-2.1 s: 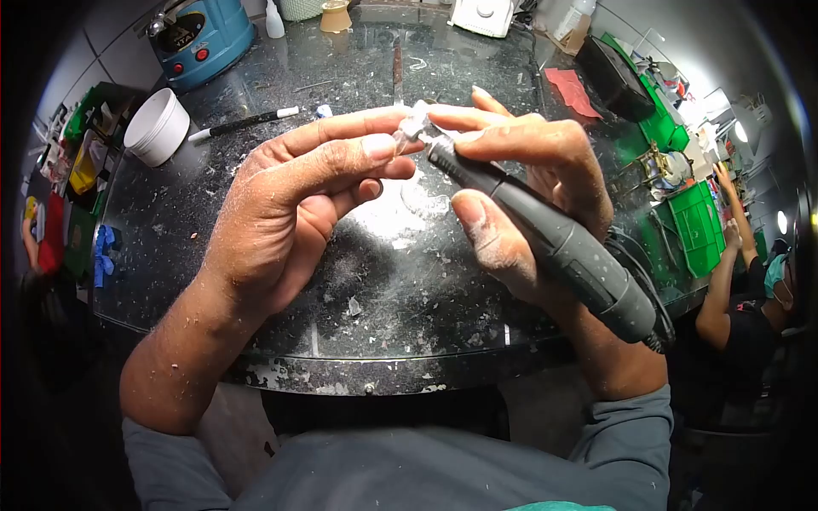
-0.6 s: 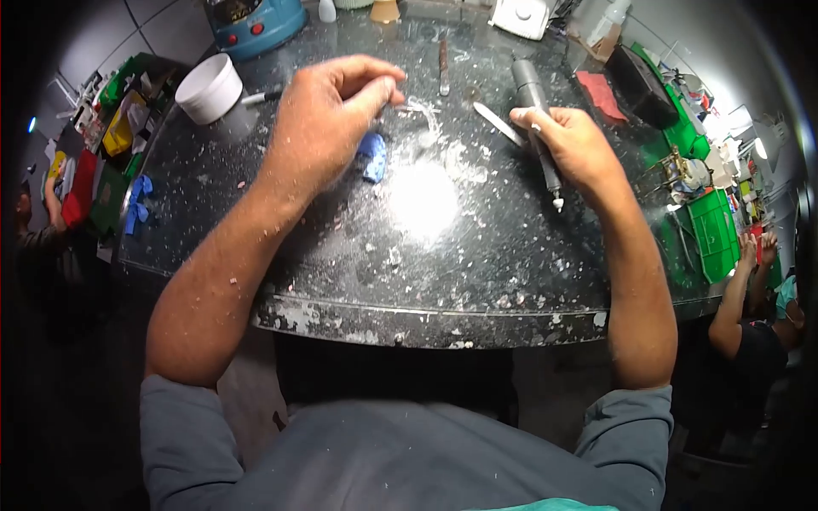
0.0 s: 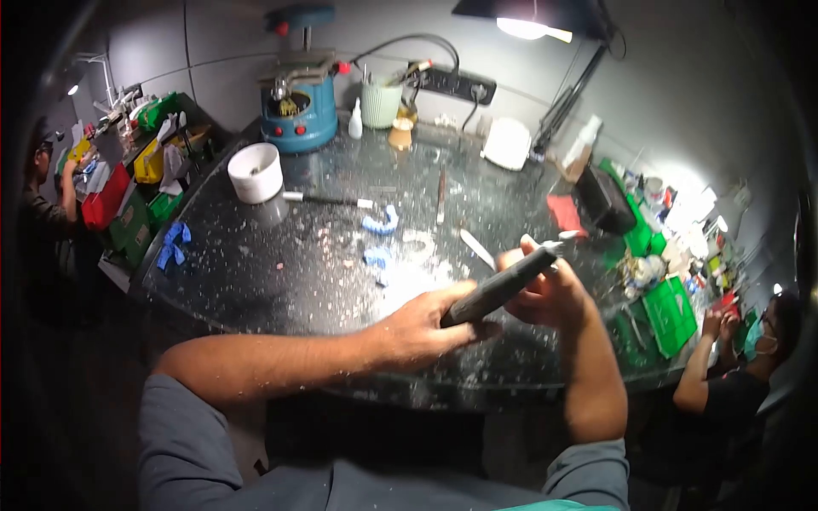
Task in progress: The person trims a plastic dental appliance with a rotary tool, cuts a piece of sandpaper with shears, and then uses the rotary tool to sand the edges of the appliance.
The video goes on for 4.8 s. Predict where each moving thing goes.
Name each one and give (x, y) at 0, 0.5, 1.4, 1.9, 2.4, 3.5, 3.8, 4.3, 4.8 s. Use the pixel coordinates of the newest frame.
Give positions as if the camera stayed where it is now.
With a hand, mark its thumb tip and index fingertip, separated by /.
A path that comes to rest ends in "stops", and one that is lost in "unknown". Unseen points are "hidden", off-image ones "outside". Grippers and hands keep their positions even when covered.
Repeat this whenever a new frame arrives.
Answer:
dark rotary tool handpiece: (498, 289) (480, 294) (473, 268) (472, 252) (463, 235) (518, 262) (517, 258) (512, 259) (493, 244)
white-tipped polishing bit: (552, 245) (539, 240) (529, 205) (492, 208) (542, 165) (465, 259) stops
thin metal mandrel bit: hidden hidden hidden hidden hidden hidden hidden (354, 178) (454, 204)
left hand: (489, 331)/(484, 320) (472, 360)/(458, 360) (475, 307)/(460, 316) (474, 275)/(456, 303) (460, 263)/(452, 274) (273, 135)/(234, 128) (331, 165)/(329, 144) (350, 174)/(346, 169) (442, 198)/(449, 190)
right hand: (551, 229)/(521, 280) (496, 313)/(424, 285) (554, 216)/(530, 208) (486, 247)/(500, 251) (482, 251)/(490, 253) (508, 247)/(521, 254) (506, 249)/(518, 255) (504, 248)/(516, 245) (476, 250)/(479, 229)

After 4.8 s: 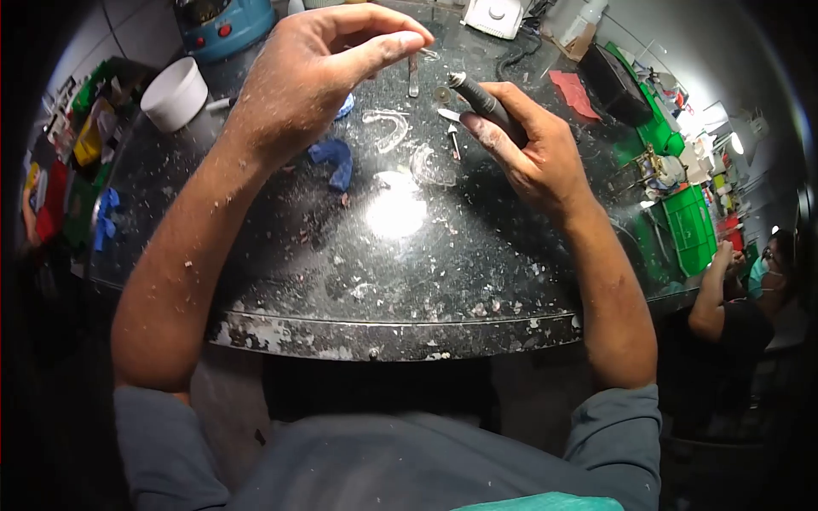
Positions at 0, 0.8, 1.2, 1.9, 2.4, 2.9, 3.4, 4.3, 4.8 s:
dark rotary tool handpiece: (496, 115) (480, 107) (490, 110) (480, 110) (494, 122) (521, 93) (397, 57) (511, 126) (560, 124)
thin metal mandrel bit: (429, 54) (432, 74) (439, 68) (442, 71) (449, 52) outside outside (476, 64) (553, 77)
left hand: (408, 44)/(419, 36) (418, 53)/(433, 52) (425, 46)/(441, 41) (427, 58)/(446, 46) (464, 60)/(462, 14) (534, 188)/(506, 195) (521, 181)/(443, 193) (479, 97)/(466, 76) outside
right hand: (471, 124)/(472, 94) (462, 130)/(463, 104) (464, 127)/(466, 100) (460, 128)/(463, 101) (461, 127)/(466, 115) (457, 89)/(464, 115) outside (489, 107)/(510, 120) (539, 109)/(562, 128)

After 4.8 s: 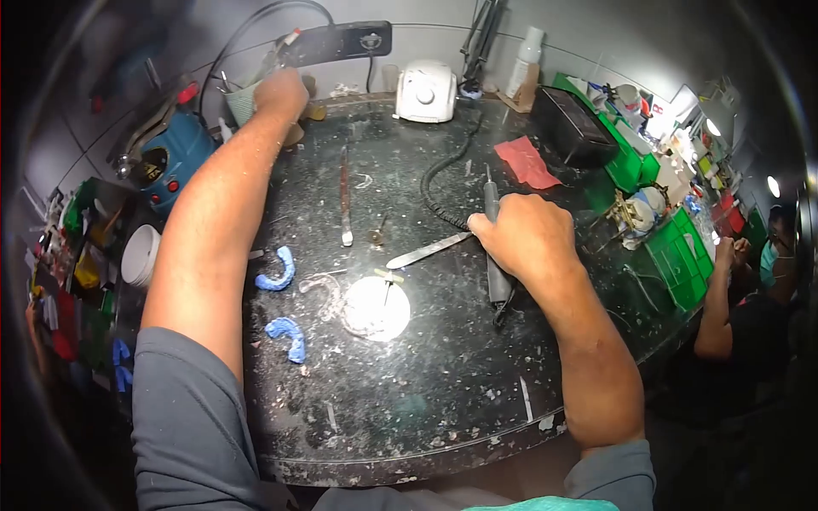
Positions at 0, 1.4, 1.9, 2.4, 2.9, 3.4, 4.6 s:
grey sandpaper sheet: hidden (155, 234) (118, 238) (201, 262) (236, 250) (272, 333) (300, 350)
metal shears: hidden (296, 55) (305, 39) (399, 154) (425, 185) (379, 235) (346, 297)
left hand: (299, 84)/(290, 82) (161, 252)/(150, 211) (116, 245)/(114, 221) (187, 278)/(194, 242) (224, 268)/(234, 245) (242, 327)/(279, 296) (270, 343)/(292, 319)
right hand: (477, 220)/(509, 226) (298, 49)/(299, 64) (313, 11)/(311, 17) (400, 164)/(386, 132) (405, 222)/(410, 185) (349, 288)/(348, 247) (330, 346)/(323, 330)

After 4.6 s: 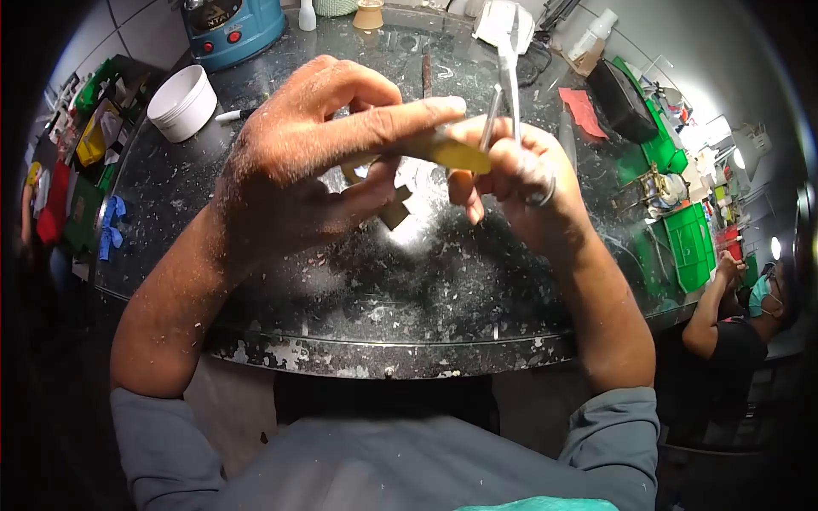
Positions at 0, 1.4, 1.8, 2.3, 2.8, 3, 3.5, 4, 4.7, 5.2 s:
grey sandpaper sheet: (422, 156) (348, 52) (344, 32) (384, 105) (369, 66) (382, 92) (357, 57) (384, 131) (361, 64) (370, 64)
metal shears: (509, 102) (448, 125) (459, 124) (440, 152) (438, 145) (437, 154) (431, 150) (439, 175) (429, 169) (432, 159)
left hand: (367, 154)/(445, 106) (366, 69)/(366, 59) (368, 84)/(363, 68) (350, 83)/(350, 59) (380, 96)/(373, 51) (352, 92)/(365, 60) (381, 91)/(372, 53) (374, 97)/(372, 66) (380, 103)/(380, 64) (365, 96)/(366, 59)
right hand: (480, 143)/(446, 145) (416, 176)/(448, 186) (427, 217)/(478, 201) (400, 242)/(428, 182) (402, 240)/(427, 175) (395, 241)/(430, 179) (397, 245)/(432, 168) (400, 248)/(439, 184) (399, 260)/(432, 181) (401, 270)/(443, 193)

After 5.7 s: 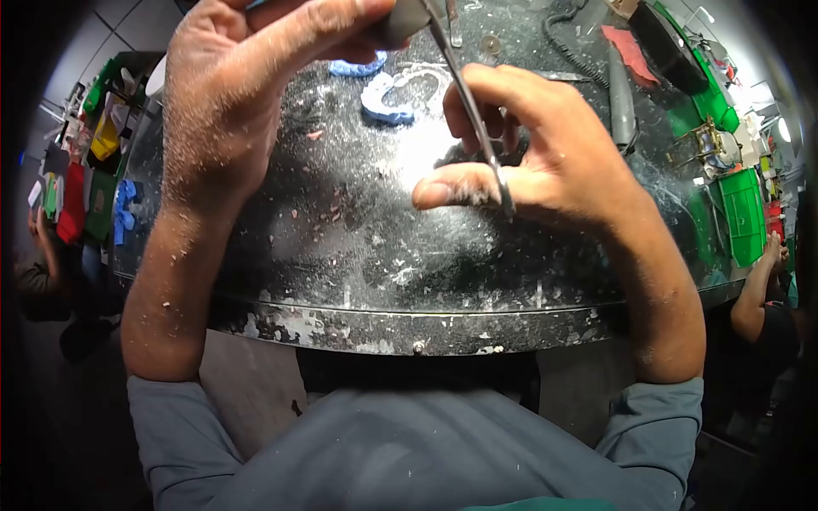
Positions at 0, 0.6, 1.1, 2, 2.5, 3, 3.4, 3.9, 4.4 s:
grey sandpaper sheet: (403, 18) outside (404, 32) (401, 16) outside outside (376, 2) outside (315, 53)
metal shears: (463, 96) (442, 71) (469, 91) (462, 79) (451, 77) (461, 92) (447, 84) (446, 75) (447, 132)
left hand: outside outside (388, 8)/outside (370, 8)/(398, 14) (372, 10)/(393, 13) (379, 24)/(405, 35) (373, 21)/(400, 45) (363, 8)/(382, 38) (321, 80)/(314, 54)
right hand: (429, 196)/(473, 124) (433, 188)/(500, 133) (443, 207)/(494, 136) (448, 212)/(470, 120) (439, 201)/(476, 132) (425, 216)/(460, 127) (424, 210)/(461, 132) (426, 206)/(482, 143) (526, 329)/(514, 235)

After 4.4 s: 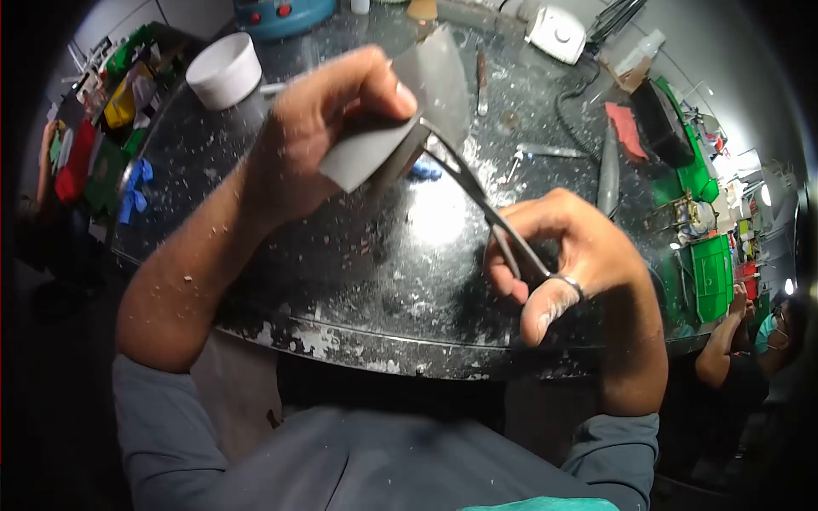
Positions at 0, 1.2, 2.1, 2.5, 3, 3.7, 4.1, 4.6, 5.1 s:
grey sandpaper sheet: (403, 118) (387, 94) (404, 99) (379, 104) (399, 101) (396, 90) (396, 85) (369, 39) (465, 116)
metal shears: (483, 202) (477, 177) (479, 185) (477, 186) (480, 189) (476, 186) (476, 183) (539, 181) (584, 126)
left hand: (403, 142)/(402, 118) (380, 86)/(372, 85) (372, 88)/(369, 89) (359, 84)/(362, 99) (374, 100)/(377, 112) (358, 73)/(371, 100) (350, 75)/(367, 97) (318, 52)/(356, 69) (495, 130)/(488, 158)
right hand: (528, 351)/(517, 285) (501, 321)/(527, 271) (532, 359)/(514, 274) (485, 324)/(521, 269) (491, 330)/(519, 269) (476, 306)/(516, 266) (470, 299)/(515, 266) (486, 274)/(502, 191) (502, 195)/(503, 174)

